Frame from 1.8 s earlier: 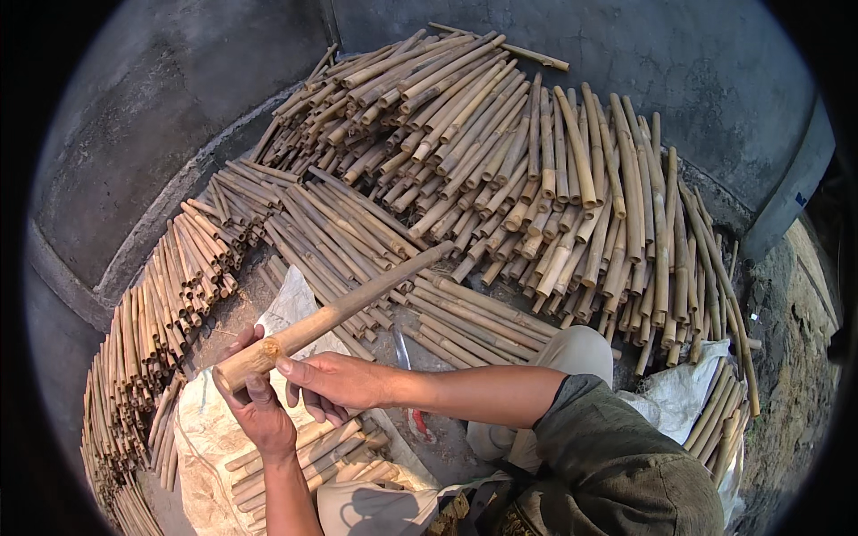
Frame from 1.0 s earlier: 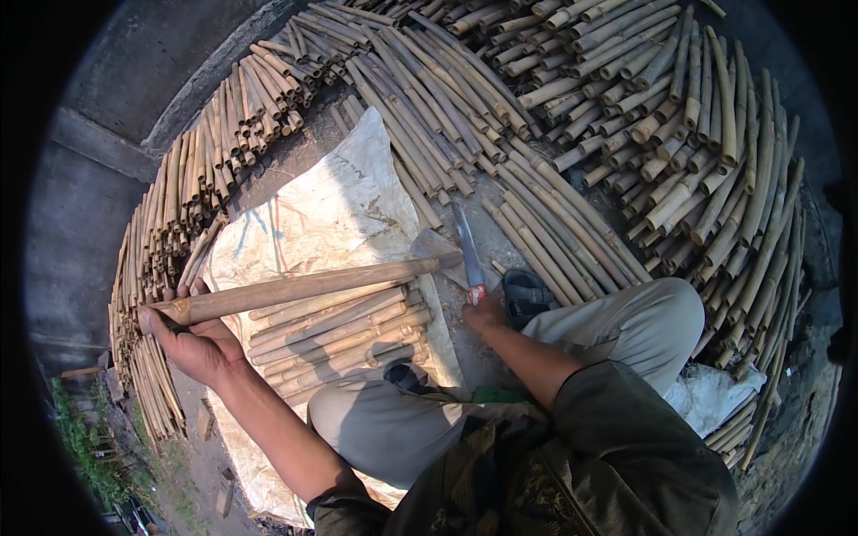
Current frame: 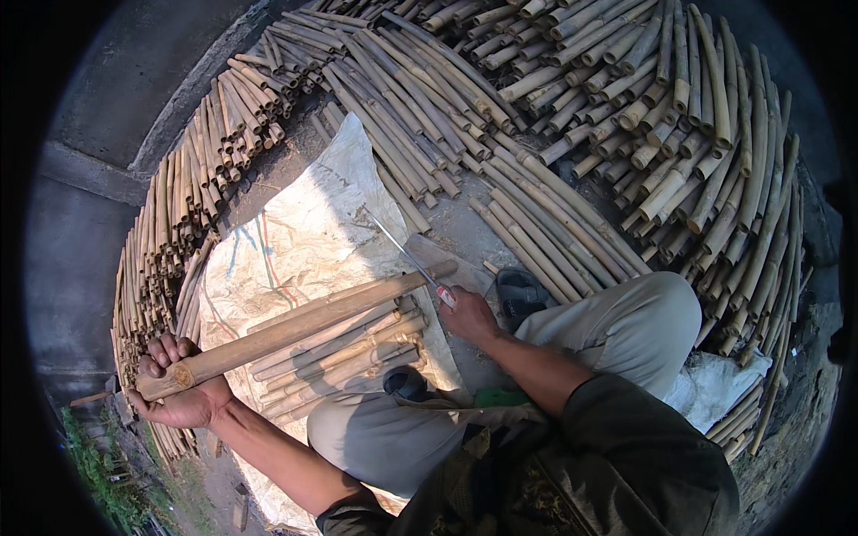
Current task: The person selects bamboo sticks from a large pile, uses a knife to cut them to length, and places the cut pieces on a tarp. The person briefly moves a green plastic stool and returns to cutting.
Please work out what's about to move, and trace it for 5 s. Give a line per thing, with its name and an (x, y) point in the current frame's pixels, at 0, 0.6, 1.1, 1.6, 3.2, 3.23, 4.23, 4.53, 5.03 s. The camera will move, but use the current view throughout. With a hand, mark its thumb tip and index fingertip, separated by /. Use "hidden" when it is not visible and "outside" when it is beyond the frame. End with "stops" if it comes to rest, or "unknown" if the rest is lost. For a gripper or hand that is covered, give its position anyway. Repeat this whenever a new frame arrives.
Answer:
bamboo stick: (300, 326) (303, 334) (300, 328) (298, 324) (299, 323) (303, 320) (306, 328) (302, 317) (309, 309)
long knife with red handle: (416, 263) (424, 263) (414, 262) (434, 266) (455, 267) (465, 266) (462, 265) (468, 270) (457, 263)
left hand: (128, 391)/(156, 374) (128, 390)/(154, 379) (132, 385)/(162, 397) (125, 375)/(162, 391) (127, 400)/(147, 368) (127, 399)/(147, 370) (134, 387)/(150, 381) (133, 407)/(144, 356) (304, 312)/(314, 298)
right hand: (445, 303)/(451, 299) (455, 304)/(462, 300) (447, 295)/(454, 291) (452, 293)/(459, 289) (466, 300)/(472, 295) (465, 300)/(471, 295) (470, 299)/(477, 294) (474, 302)/(481, 296) (476, 312)/(488, 296)

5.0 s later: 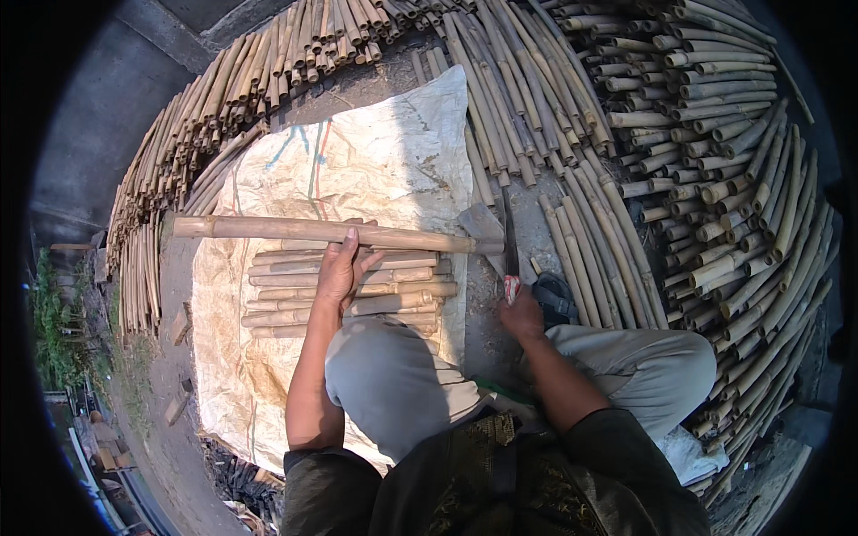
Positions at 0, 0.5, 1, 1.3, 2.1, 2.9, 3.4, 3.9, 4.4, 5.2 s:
bamboo stick: (338, 233) (313, 352) (336, 325) (336, 325) hidden hidden hidden hidden hidden hidden
bamboo stick: hidden hidden hidden hidden (734, 92) (723, 50) (352, 165) (326, 210) (348, 194) (358, 165)
long knife with red handle: (511, 248) (517, 248) (513, 243) (509, 257) (509, 257) (509, 257) (509, 257) (512, 241) (507, 231) (524, 146)
left hand: (349, 232)/(361, 222) (287, 341)/(297, 339) (329, 279)/(308, 273) (340, 284)/(323, 275) (350, 259)/(334, 251) (327, 144)/(329, 133) (160, 147)/(219, 125) (167, 175)/(216, 163) (226, 124)/(237, 137) (263, 80)/(265, 99)
right hand: (503, 302)/(520, 291) (512, 302)/(531, 288) (518, 287)/(538, 280) (585, 184)/(602, 189) (685, 94)/(701, 102) (640, 153)/(649, 157) (530, 248)/(574, 222) (506, 292)/(530, 279) (512, 270)/(521, 269) (520, 247)/(525, 234)

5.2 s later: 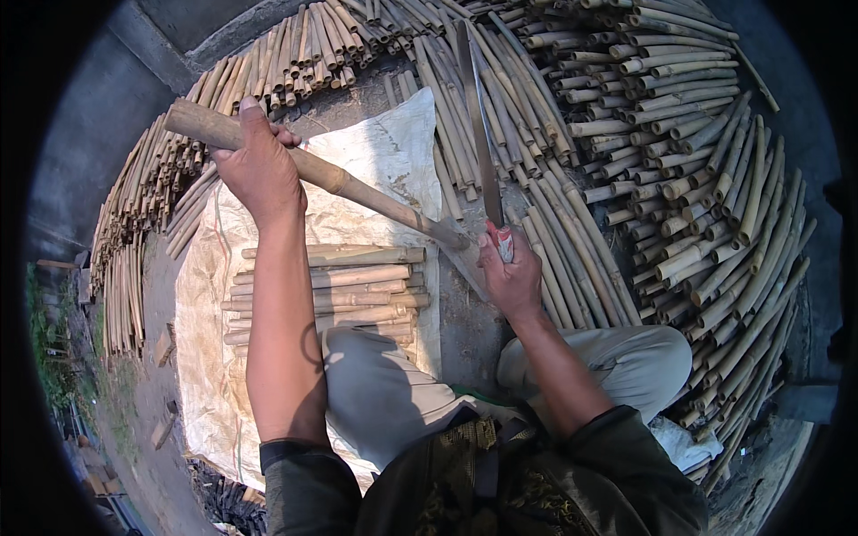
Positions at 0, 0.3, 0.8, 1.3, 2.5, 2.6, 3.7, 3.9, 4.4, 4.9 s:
bamboo stick: (332, 178) (343, 170) (347, 166) (345, 166) (334, 168) (334, 170) (322, 184) (327, 173) (330, 172) (320, 178)
long knife with red handle: (484, 158) (469, 258) (469, 211) (465, 246) (463, 244) (465, 188) (468, 211) (457, 251) (481, 264) (459, 257)
left hand: (251, 101)/(252, 119) (274, 84)/(273, 98) (274, 79)/(268, 98) (278, 79)/(274, 95) (265, 86)/(264, 103) (262, 88)/(260, 103) (239, 113)/(233, 127) (255, 97)/(242, 111) (259, 92)/(246, 109) (249, 107)/(236, 121)
right hand: (484, 253)/(489, 240) (478, 290)/(488, 288) (474, 253)/(475, 255) (472, 276)/(477, 282) (471, 276)/(477, 285) (475, 253)/(479, 253) (472, 273)/(480, 269) (464, 291)/(476, 289) (473, 289)/(485, 287) (464, 290)/(477, 288)

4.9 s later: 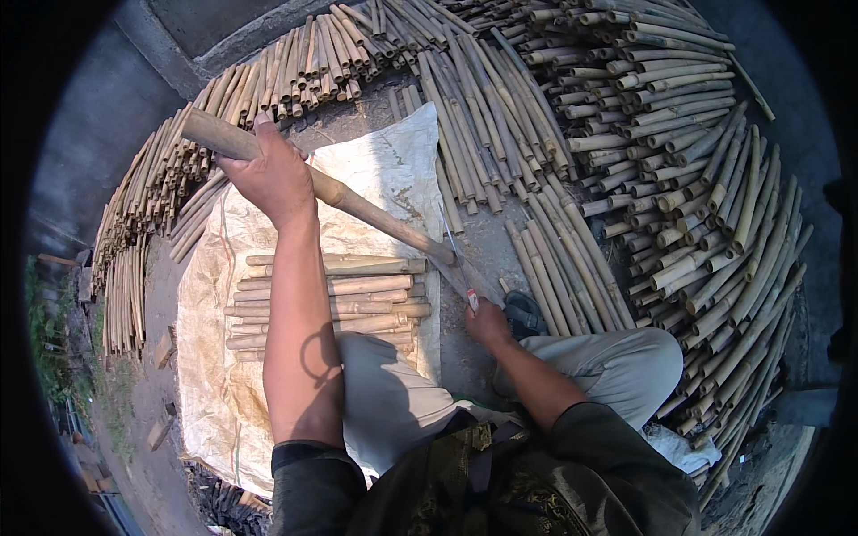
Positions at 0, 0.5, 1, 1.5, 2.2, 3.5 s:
bamboo stick: (330, 189) (333, 193) (330, 195) (327, 200) (329, 202) (327, 207)
long knife with red handle: (460, 268) (464, 270) (463, 266) (477, 255) (473, 279) (466, 242)
left hand: (264, 118)/(251, 130) (262, 116)/(250, 130) (260, 119)/(250, 135) (257, 131)/(246, 144) (259, 134)/(250, 147) (244, 142)/(236, 157)

